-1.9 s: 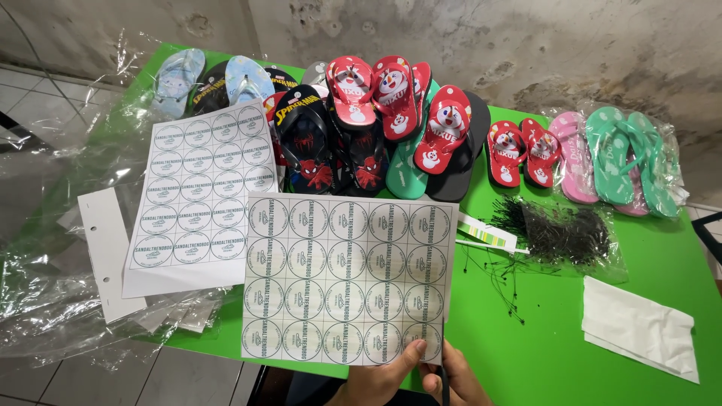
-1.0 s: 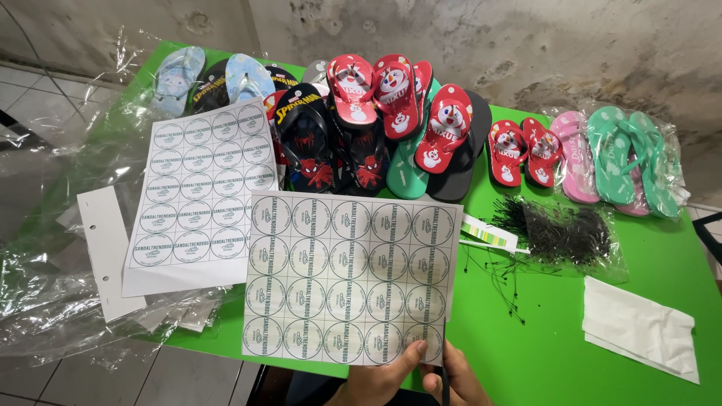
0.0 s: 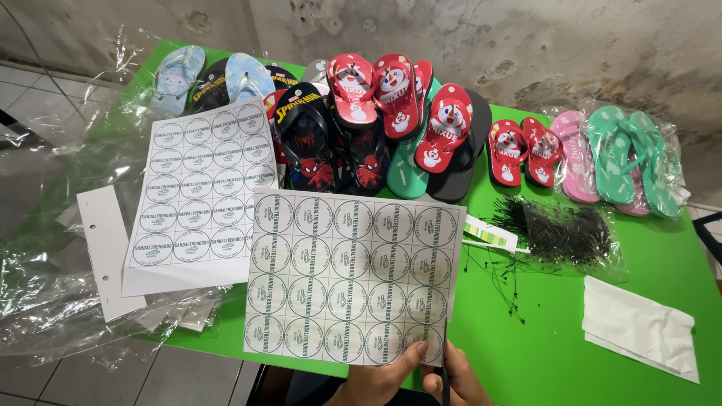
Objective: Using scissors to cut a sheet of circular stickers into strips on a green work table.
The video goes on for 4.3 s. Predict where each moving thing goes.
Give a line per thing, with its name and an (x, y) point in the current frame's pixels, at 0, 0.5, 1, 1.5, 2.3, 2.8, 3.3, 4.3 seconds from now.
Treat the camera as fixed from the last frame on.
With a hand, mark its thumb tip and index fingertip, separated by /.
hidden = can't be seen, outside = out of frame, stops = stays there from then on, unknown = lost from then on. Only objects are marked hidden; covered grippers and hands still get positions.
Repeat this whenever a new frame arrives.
sheet of circular stickers: (353, 277) (353, 278) (354, 278) (354, 278) (363, 293) (366, 286) stops
right hand: (430, 379)/(410, 327) (429, 377)/(410, 326) (428, 377)/(411, 330) (428, 379)/(411, 326) (429, 379)/(410, 323) (432, 373)/(418, 355) (432, 364)/(417, 346) (429, 365)/(413, 336)

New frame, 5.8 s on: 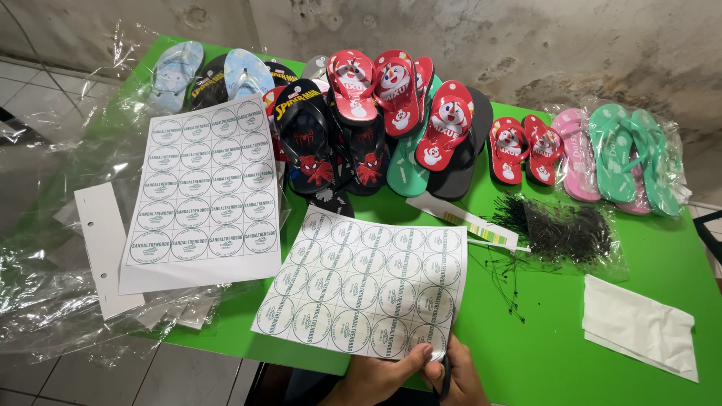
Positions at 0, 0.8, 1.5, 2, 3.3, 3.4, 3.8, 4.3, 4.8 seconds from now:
left hand: (430, 345)/(420, 309) (429, 346)/(416, 309) (428, 348)/(421, 318) (428, 349)/(417, 313) (426, 348)/(414, 314) (425, 347)/(414, 310) (417, 337)/(410, 307) stops

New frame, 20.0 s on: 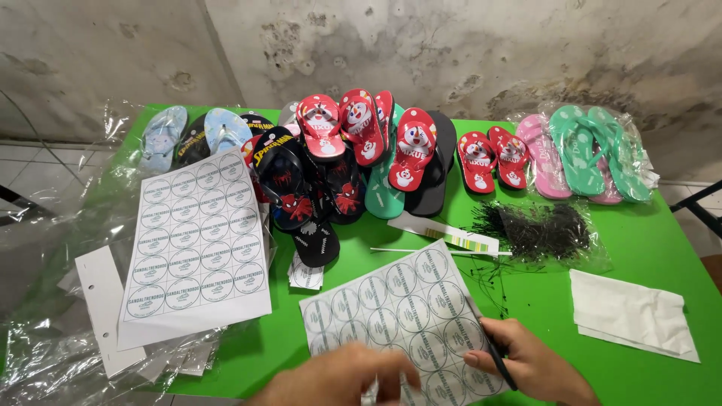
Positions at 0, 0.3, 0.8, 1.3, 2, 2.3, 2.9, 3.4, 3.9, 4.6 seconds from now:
sheet of circular stickers: (400, 333) (408, 328) (387, 325) (396, 332) stops
black-handled scissors: (491, 344) (493, 312) (461, 293) (468, 305) stops
right hand: (462, 356)/(448, 348) (468, 328)/(477, 328) (447, 311)/(446, 313) (453, 322)/(440, 323) (453, 318)/(451, 323) (456, 316)/(448, 323) (455, 314)/(444, 322) stops

